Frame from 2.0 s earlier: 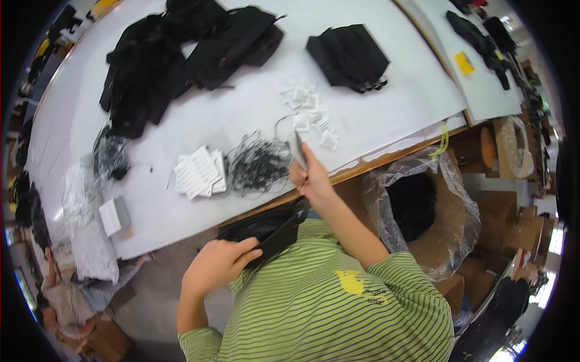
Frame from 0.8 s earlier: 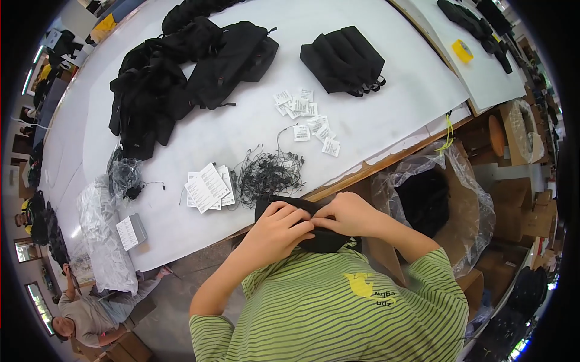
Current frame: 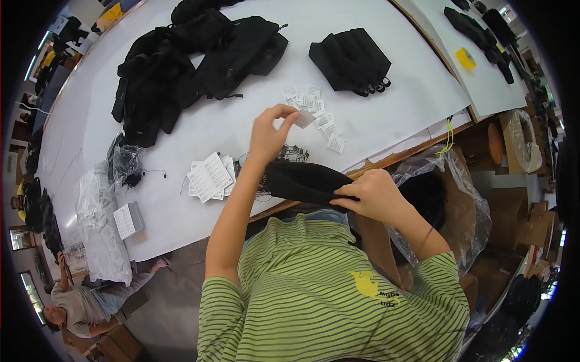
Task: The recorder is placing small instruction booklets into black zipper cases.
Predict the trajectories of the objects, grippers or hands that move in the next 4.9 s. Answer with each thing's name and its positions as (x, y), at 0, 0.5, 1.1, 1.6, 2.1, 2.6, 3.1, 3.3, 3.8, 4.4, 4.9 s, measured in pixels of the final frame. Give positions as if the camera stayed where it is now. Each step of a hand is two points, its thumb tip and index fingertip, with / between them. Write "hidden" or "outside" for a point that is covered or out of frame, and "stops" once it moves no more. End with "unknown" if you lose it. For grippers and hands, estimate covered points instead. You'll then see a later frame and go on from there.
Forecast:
black zipper case: (310, 184) (288, 187) (229, 174) (229, 180) (256, 189) (237, 184) (213, 179) (223, 178) (252, 183) (267, 180) (290, 183)
small white desiccant packet: (304, 119) (278, 173) hidden hidden hidden hidden hidden hidden hidden hidden hidden
left hand: (297, 121)/(295, 119) (272, 168)/(268, 166) (250, 184)/(250, 168) (244, 181)/(244, 170) (276, 189)/(274, 174) (254, 178)/(260, 170) (212, 178)/(223, 168) (215, 187)/(225, 171) (227, 186)/(218, 169) (242, 185)/(230, 170) (249, 175)/(249, 171)
right hand: (336, 204)/(344, 195) (303, 203)/(322, 200) (272, 197)/(279, 182) (296, 172)/(293, 187) (283, 139)/(274, 137) (270, 170)/(273, 164) (266, 202)/(257, 183) (269, 203)/(244, 188) (297, 168)/(291, 155) (301, 170)/(298, 156) (311, 171)/(300, 156)

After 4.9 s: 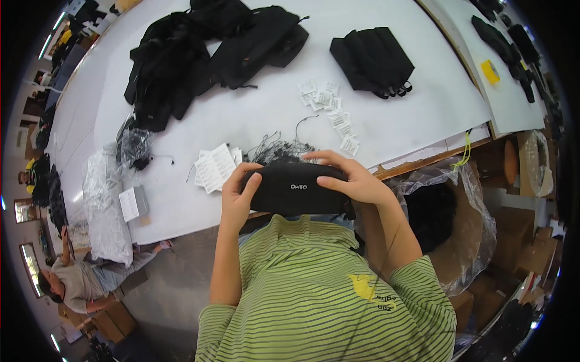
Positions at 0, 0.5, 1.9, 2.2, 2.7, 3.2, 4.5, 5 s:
black zipper case: (297, 188) (418, 32) (408, 53) stops
small dark instruction booklet: hidden (206, 174) (202, 196) (219, 198) (238, 196) (246, 208) (259, 224) (261, 190)
black tag string: (303, 120) (303, 120) (305, 122) (292, 129) (267, 147) (249, 194) (257, 205) (263, 181)
left hand: (257, 173)/(258, 167) (215, 179)/(190, 165) (209, 198)/(198, 193) (235, 199)/(212, 191) (245, 195)/(234, 187) (253, 202)/(244, 199) (250, 209)/(257, 208) (257, 171)/(256, 169)
right hand: (321, 175)/(312, 158) (422, 51)/(430, 37) (320, 115)/(325, 110) (313, 94)/(312, 98) (289, 130)/(283, 113) (268, 197)/(236, 183) (268, 204)/(266, 195) (272, 194)/(275, 191)

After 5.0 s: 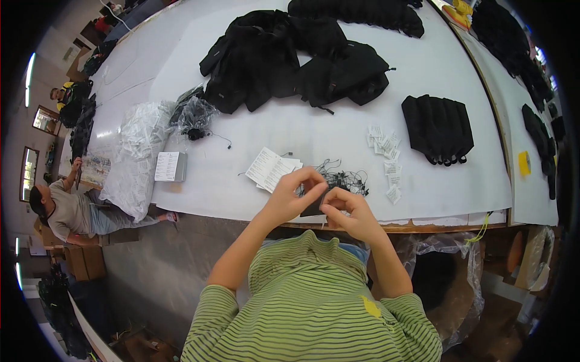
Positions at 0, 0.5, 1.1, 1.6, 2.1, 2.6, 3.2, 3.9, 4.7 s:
small dark instruction booklet: (314, 203) (394, 205) (434, 221) (376, 204) hidden hidden (338, 218) hidden hidden
black zipper case: hidden hidden hidden (358, 157) (357, 156) (357, 164) (358, 170) (359, 172) (358, 178)
black zipper case: hidden (283, 34) (292, 32) (339, 112) (347, 129) stops
left hand: (319, 185)/(318, 183) (268, 56)/(259, 26) (296, 73)/(299, 55) (332, 166)/(346, 151) (337, 188)/(340, 178) (328, 198)/(326, 193) (334, 206)/(335, 202) (339, 211)/(333, 207) outside
right hand: (324, 210)/(326, 209) (408, 210)/(407, 213) (450, 224)/(448, 229) (386, 204)/(386, 205) (357, 189)/(358, 188) (337, 203)/(339, 200) (354, 196)/(361, 195) (342, 204)/(352, 210) (346, 212)/(357, 214)

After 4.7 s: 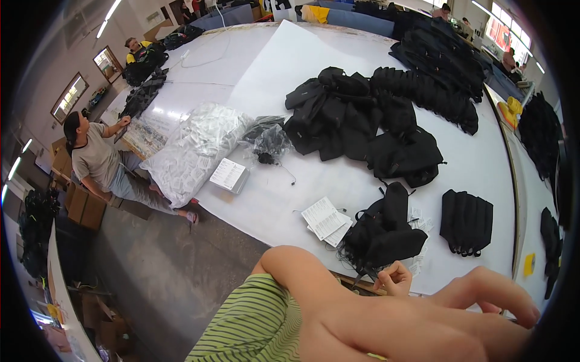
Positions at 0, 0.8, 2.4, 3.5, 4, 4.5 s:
black zipper case: (397, 248) (394, 253) (400, 260) (395, 251) (388, 232) (373, 246)
left hand: outside/(454, 360) (484, 333)/(481, 351) unknown
right hand: (378, 273)/(385, 277) (372, 275)/(380, 280) (359, 275)/(364, 282) (399, 274)/(394, 283) (400, 261)/(400, 252) (397, 255)/(401, 247)

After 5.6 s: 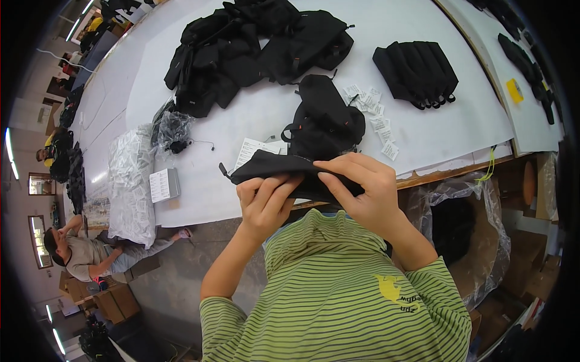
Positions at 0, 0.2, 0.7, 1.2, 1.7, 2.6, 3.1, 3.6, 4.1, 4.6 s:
small dark instruction booklet: hidden hidden hidden hidden (307, 193) (320, 168) (370, 150) (374, 146) (376, 138) hidden
black zipper case: (295, 175) (296, 175) (292, 172) (287, 171) (274, 167) (261, 189) (263, 176) (316, 211) (313, 208) (350, 220)
left hand: (284, 191)/(295, 177) (286, 190)/(296, 176) (280, 191)/(290, 175) (281, 190)/(287, 176) (268, 195)/(258, 186) (255, 222)/(251, 192) (250, 196)/(248, 180) (308, 226)/(299, 217) (312, 228)/(306, 219) (342, 230)/(345, 219)
right hand: (324, 175)/(325, 164) (324, 175)/(325, 164) (318, 174)/(319, 163) (313, 178)/(312, 168) (330, 199)/(326, 169) (311, 213)/(302, 133) (360, 166)/(365, 155) (378, 136)/(367, 143) (384, 134)/(380, 150) (356, 218)/(365, 218)

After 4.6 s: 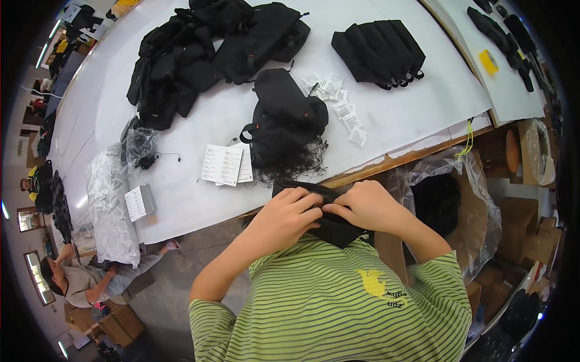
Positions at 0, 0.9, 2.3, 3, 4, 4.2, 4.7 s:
black zipper case: (322, 214) (347, 178) (271, 189) (235, 178) (260, 171) (265, 188) (264, 187)
small white desiccant packet: (358, 137) (346, 134) hidden hidden hidden hidden hidden
left hand: (314, 226)/(315, 215) (349, 144)/(344, 133) (274, 193)/(274, 167) (226, 171)/(237, 161) (231, 181)/(193, 157) (231, 190)/(227, 175) (227, 180)/(231, 179)
right hand: (328, 212)/(338, 210) (369, 203)/(374, 197) (273, 138)/(273, 124) (277, 219)/(279, 210) (308, 172)/(290, 146) (310, 164)/(298, 145) (296, 153)/(289, 147)

